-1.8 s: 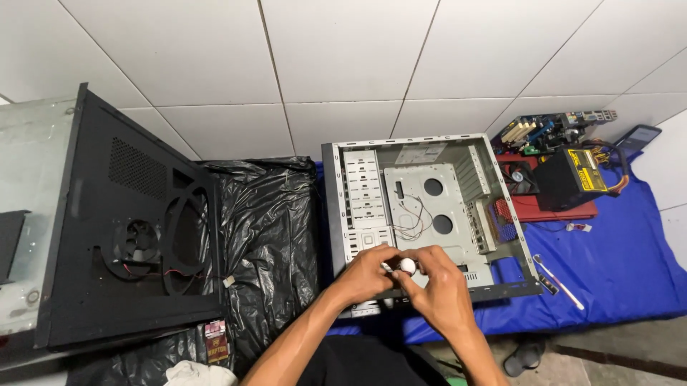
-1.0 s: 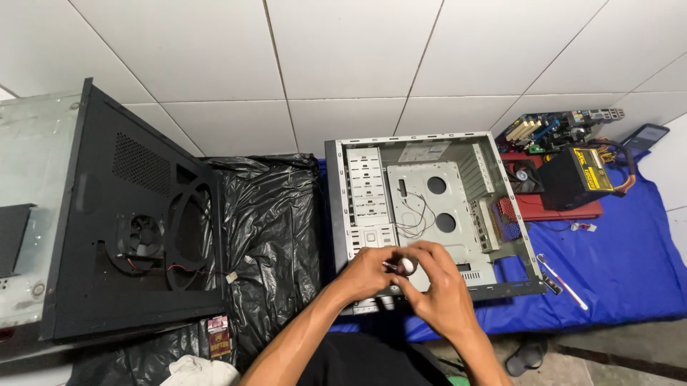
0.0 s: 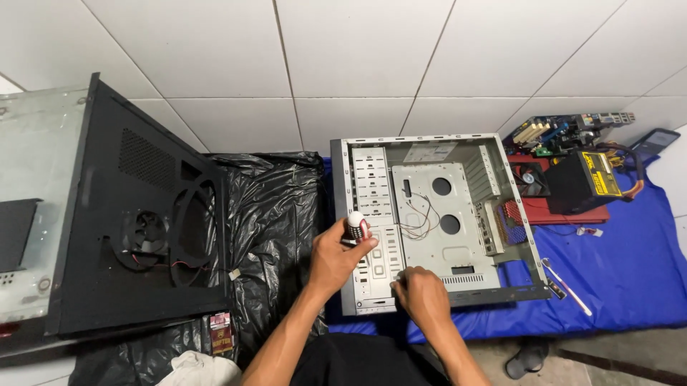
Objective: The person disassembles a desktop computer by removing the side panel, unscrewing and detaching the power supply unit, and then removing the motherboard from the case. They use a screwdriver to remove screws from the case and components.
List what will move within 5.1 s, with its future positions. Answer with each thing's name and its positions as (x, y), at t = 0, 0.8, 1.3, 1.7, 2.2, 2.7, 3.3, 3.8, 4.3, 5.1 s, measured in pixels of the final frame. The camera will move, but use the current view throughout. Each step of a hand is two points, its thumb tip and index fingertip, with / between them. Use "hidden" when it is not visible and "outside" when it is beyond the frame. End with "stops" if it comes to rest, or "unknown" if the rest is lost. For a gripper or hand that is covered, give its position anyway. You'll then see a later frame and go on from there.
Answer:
screwdriver with stars-and-stripes handle: (357, 229) (346, 242) (362, 244) (364, 246) (364, 246) (362, 247) (375, 250) (440, 249) (483, 236) (473, 246)
left hand: (374, 241)/(367, 236) (362, 251)/(352, 250) (377, 257)/(369, 251) (379, 258)/(370, 254) (378, 260)/(370, 255) (378, 261)/(370, 255) (391, 263)/(386, 256) (451, 261)/(446, 252) (488, 247)/(485, 234) (393, 262)/(395, 251)
right hand: (396, 286)/(407, 286) (397, 287)/(404, 286) (397, 286)/(404, 283) (399, 287)/(404, 285) (398, 285)/(403, 282) (396, 287)/(401, 283) (493, 273)/(492, 264) (560, 265)/(561, 261) (530, 243)/(529, 238) (456, 243)/(457, 252)

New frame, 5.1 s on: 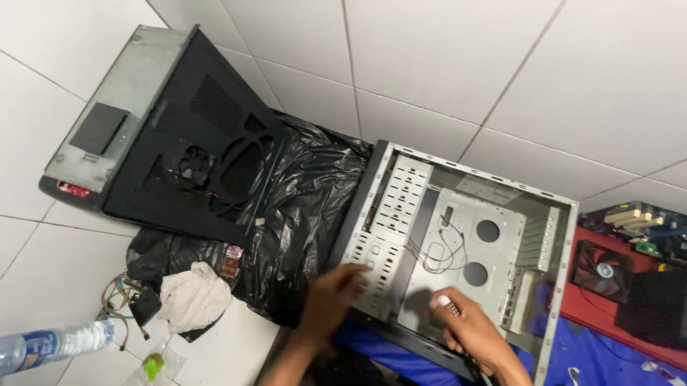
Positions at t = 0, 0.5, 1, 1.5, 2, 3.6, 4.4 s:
screwdriver with stars-and-stripes handle: (451, 310) (397, 323) (414, 321) (428, 348) outside outside outside
optical disc drive: hidden (315, 280) (272, 265) (341, 281) outside (632, 357) (632, 357)
left hand: (361, 282)/(369, 273) (299, 289)/(321, 263) (241, 270)/(252, 248) (281, 288)/(284, 253) (482, 371)/(505, 335) (492, 353)/(496, 326) (347, 245)/(338, 228)
right hand: (434, 297)/(432, 307) (381, 308)/(386, 307) (396, 296)/(399, 298) (378, 343)/(408, 289) outside outside (579, 356)/(592, 345)

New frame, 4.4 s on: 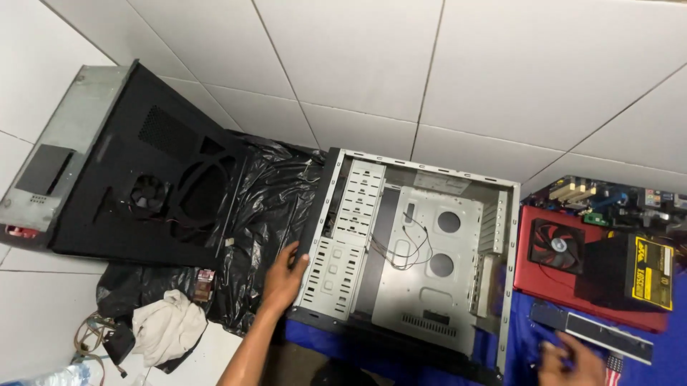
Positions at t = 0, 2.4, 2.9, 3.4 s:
dark computer case front panel: (312, 225) (310, 226) (292, 229) (301, 237)
left hand: (304, 258)/(297, 242) (314, 149)/(322, 151) (274, 224)/(277, 238) (289, 275)/(285, 260)

